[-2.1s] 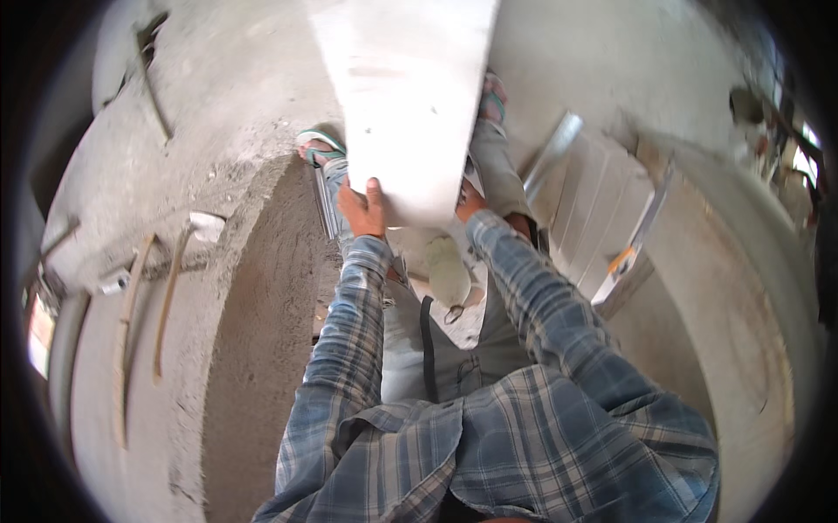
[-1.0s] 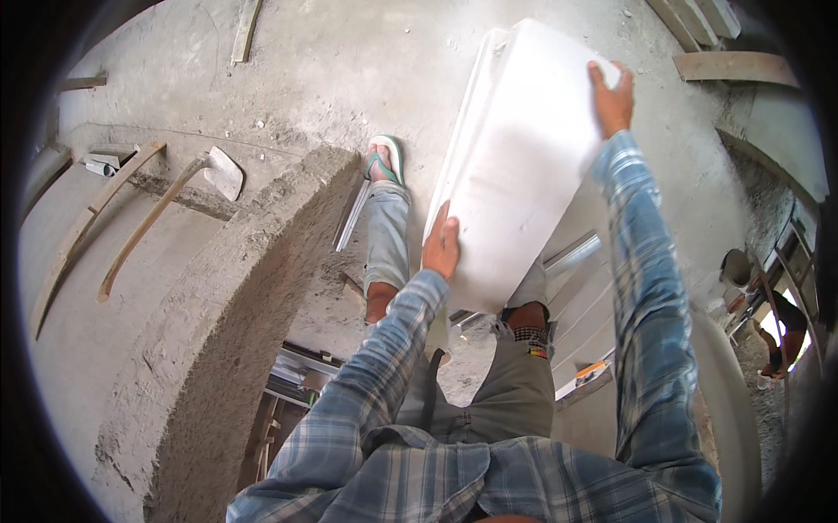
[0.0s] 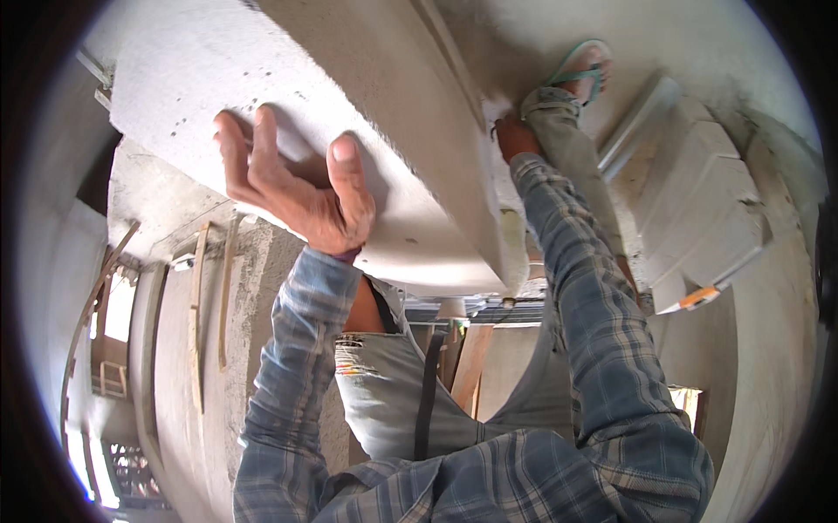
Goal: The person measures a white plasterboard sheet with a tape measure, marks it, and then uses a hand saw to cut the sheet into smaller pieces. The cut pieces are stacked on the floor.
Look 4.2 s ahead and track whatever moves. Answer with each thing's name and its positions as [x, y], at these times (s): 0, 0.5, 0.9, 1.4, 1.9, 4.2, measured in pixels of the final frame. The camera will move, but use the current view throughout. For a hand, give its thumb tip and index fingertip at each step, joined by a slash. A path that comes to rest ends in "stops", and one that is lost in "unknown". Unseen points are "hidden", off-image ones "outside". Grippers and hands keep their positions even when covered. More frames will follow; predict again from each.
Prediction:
yellow and black tape measure: hidden hidden [532, 86] hidden [206, 32] [401, 143]
left hand: [353, 144]/[264, 107] [364, 153]/[268, 111] [385, 135]/[315, 94] [403, 102]/[349, 66] [401, 67]/[351, 28] outside
right hand: [502, 137]/[498, 125] [512, 127]/[514, 124] [518, 101]/[536, 81] unknown

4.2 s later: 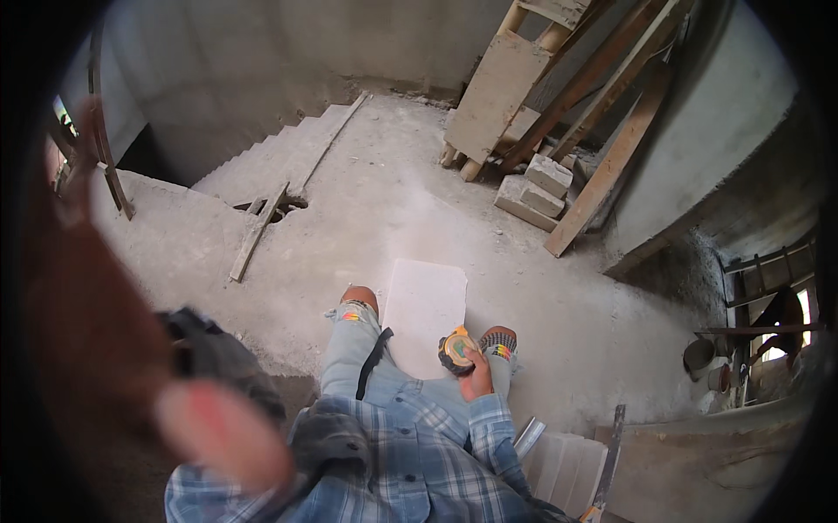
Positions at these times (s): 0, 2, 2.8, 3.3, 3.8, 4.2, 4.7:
yellow and black tape measure: [457, 352] [369, 282] [371, 279] [370, 300] [360, 313] [335, 439] [330, 484]
left hand: [324, 392]/[155, 118] [379, 280]/[380, 286] [384, 279]/[388, 287] [386, 285]/[386, 295] [369, 291]/[375, 300] [342, 417]/[347, 428] [349, 474]/[347, 481]
right hand: [466, 352]/[461, 339] [427, 285]/[428, 279] [429, 281]/[429, 277] [440, 306]/[456, 287] [423, 324]/[435, 312] [421, 318]/[433, 306] [432, 313]/[443, 301]

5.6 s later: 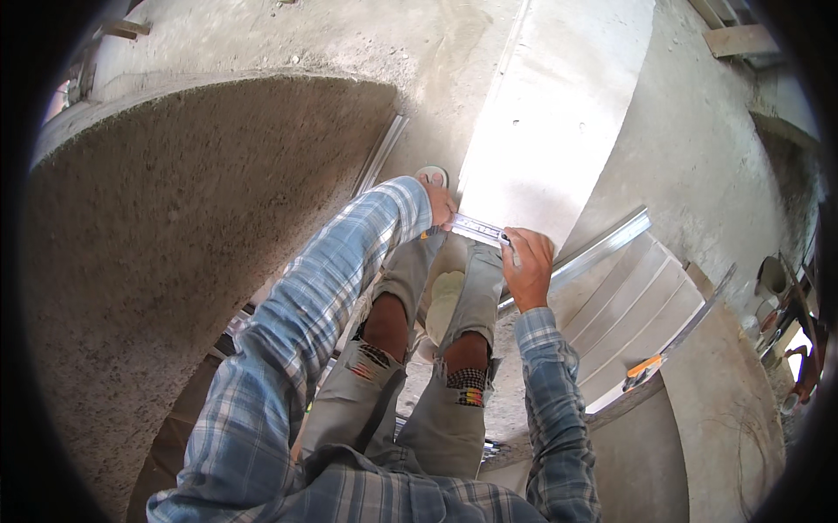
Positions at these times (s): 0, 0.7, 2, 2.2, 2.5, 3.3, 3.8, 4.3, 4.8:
yellow and black tape measure: [429, 225] [430, 225] [603, 394] [594, 379] [600, 383] [618, 397] stops
hand saw with orange handle: [678, 337] [678, 337] [678, 337] [678, 337] [678, 337] [679, 313] [655, 230] [600, 195] [602, 202]
left hand: [444, 218]/[440, 222] [442, 215]/[436, 217] [575, 359]/[576, 334] [532, 323]/[526, 302] [495, 290]/[479, 270] [421, 259]/[412, 253] [384, 200]/[379, 192] [597, 170]/[600, 156] [594, 167]/[594, 152]
right hand: [506, 246]/[507, 231] [505, 244]/[509, 230] [592, 381]/[606, 389] [589, 391]/[608, 397] [592, 377]/[615, 378] [619, 353]/[628, 348] [602, 295]/[620, 295] [552, 255]/[560, 245] [540, 266]/[550, 269]

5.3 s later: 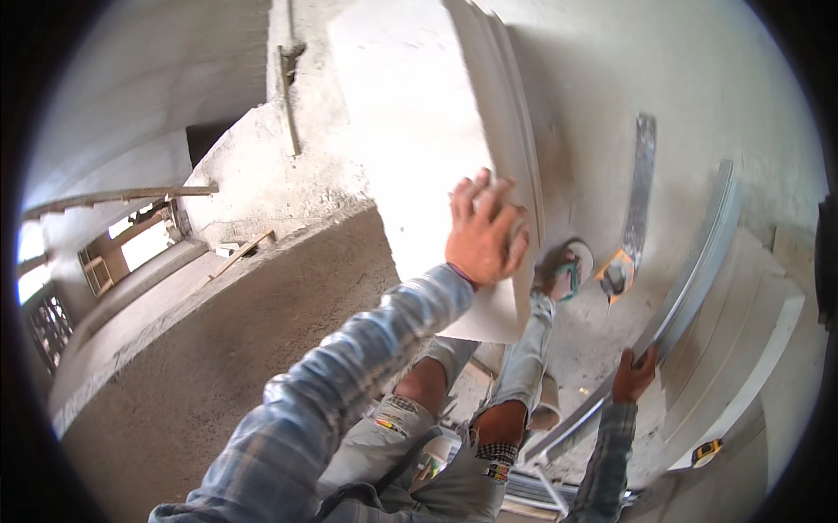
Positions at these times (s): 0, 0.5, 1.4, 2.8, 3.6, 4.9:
silver metal channel: [668, 327] [435, 168] [372, 215] [410, 238] [416, 241] [409, 179]
thin metal marking nail: hidden hidden [607, 313] [480, 358] stops
left hand: [521, 232]/[522, 215] [383, 178]/[425, 155] [332, 130]/[318, 119] [369, 134]/[362, 119] [375, 132]/[366, 115] [381, 130]/[373, 115]
right hand: [629, 353]/[645, 346] [430, 266]/[434, 233] [604, 328]/[608, 322] [455, 355]/[474, 345] [466, 357]/[479, 343] [474, 355]/[485, 344]

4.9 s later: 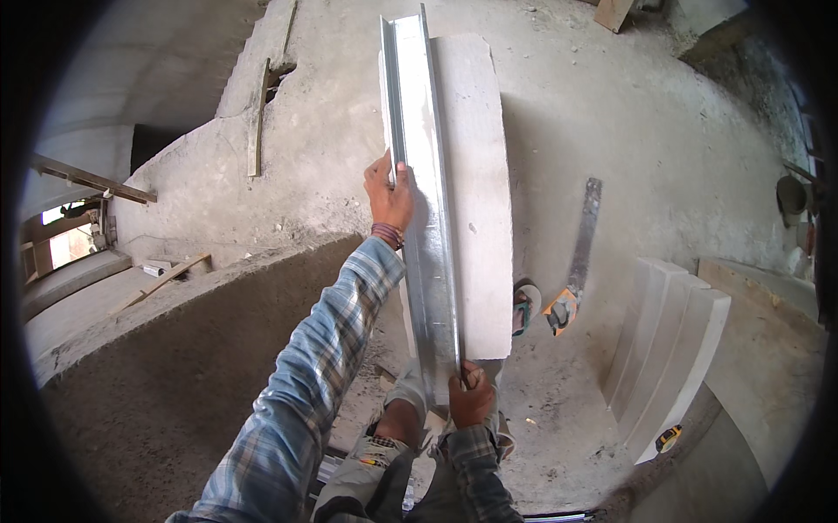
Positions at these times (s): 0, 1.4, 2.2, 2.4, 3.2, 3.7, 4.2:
silver metal channel: [427, 209] [434, 267] [434, 250] [422, 182] [426, 154] [424, 153] [428, 184]
thin metal marking nail: [465, 379] [463, 378] [517, 370] [532, 366] [443, 57] [451, 29] hidden
left hand: [404, 163]/[392, 149] [438, 157]/[425, 130] [435, 187]/[442, 157] [445, 194]/[440, 166] [437, 204]/[444, 170] [439, 204]/[444, 170] [445, 195]/[444, 168]
right hand: [455, 379]/[464, 368] [454, 377]/[464, 368] [483, 387]/[489, 381] [533, 349]/[526, 347] [447, 68]/[454, 76] [457, 42]/[458, 42] [466, 316]/[466, 285]

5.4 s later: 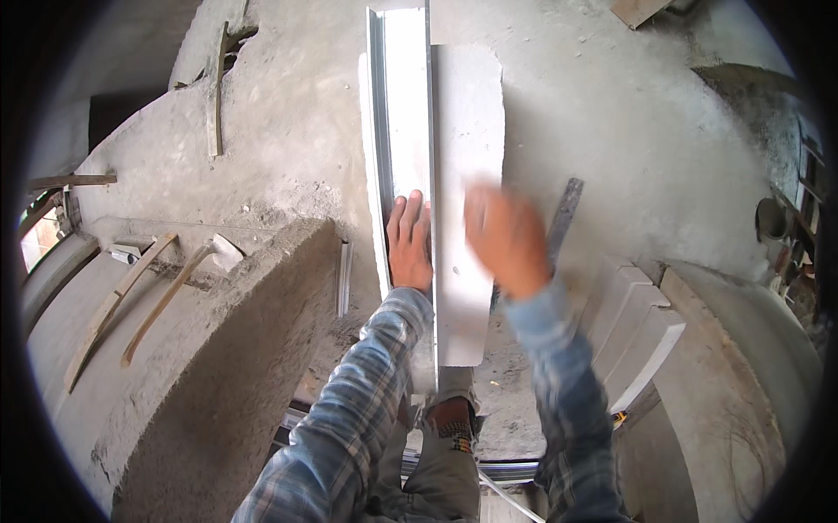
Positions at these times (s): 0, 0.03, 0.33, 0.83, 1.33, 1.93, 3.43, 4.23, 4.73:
hand saw with orange handle: [563, 222] [563, 222] [563, 222] [563, 222] [563, 222] [563, 222] [563, 222] [553, 273] [554, 292]
silver metal channel: [406, 183] [403, 183] [415, 178] [415, 210] [409, 232] [468, 237] [579, 293] stops
thin metal marking nail: [460, 123] [459, 125] [453, 230] [444, 339] [451, 399] hidden [528, 334] hidden hidden
left hand: [421, 232]/[431, 202] [420, 232]/[429, 201] [446, 226]/[440, 194] [436, 218]/[438, 193] [424, 206]/[431, 183] [511, 250]/[531, 226] [412, 359]/[408, 346] [476, 318]/[469, 288] [473, 311]/[472, 287]
right hand: [464, 204]/[467, 206] [466, 152]/[470, 160] [457, 75]/[460, 78] [448, 358]/[448, 340] [453, 400]/[455, 390] [471, 403]/[477, 397] [521, 344]/[532, 329] [516, 295]/[524, 287] [520, 303]/[533, 299]

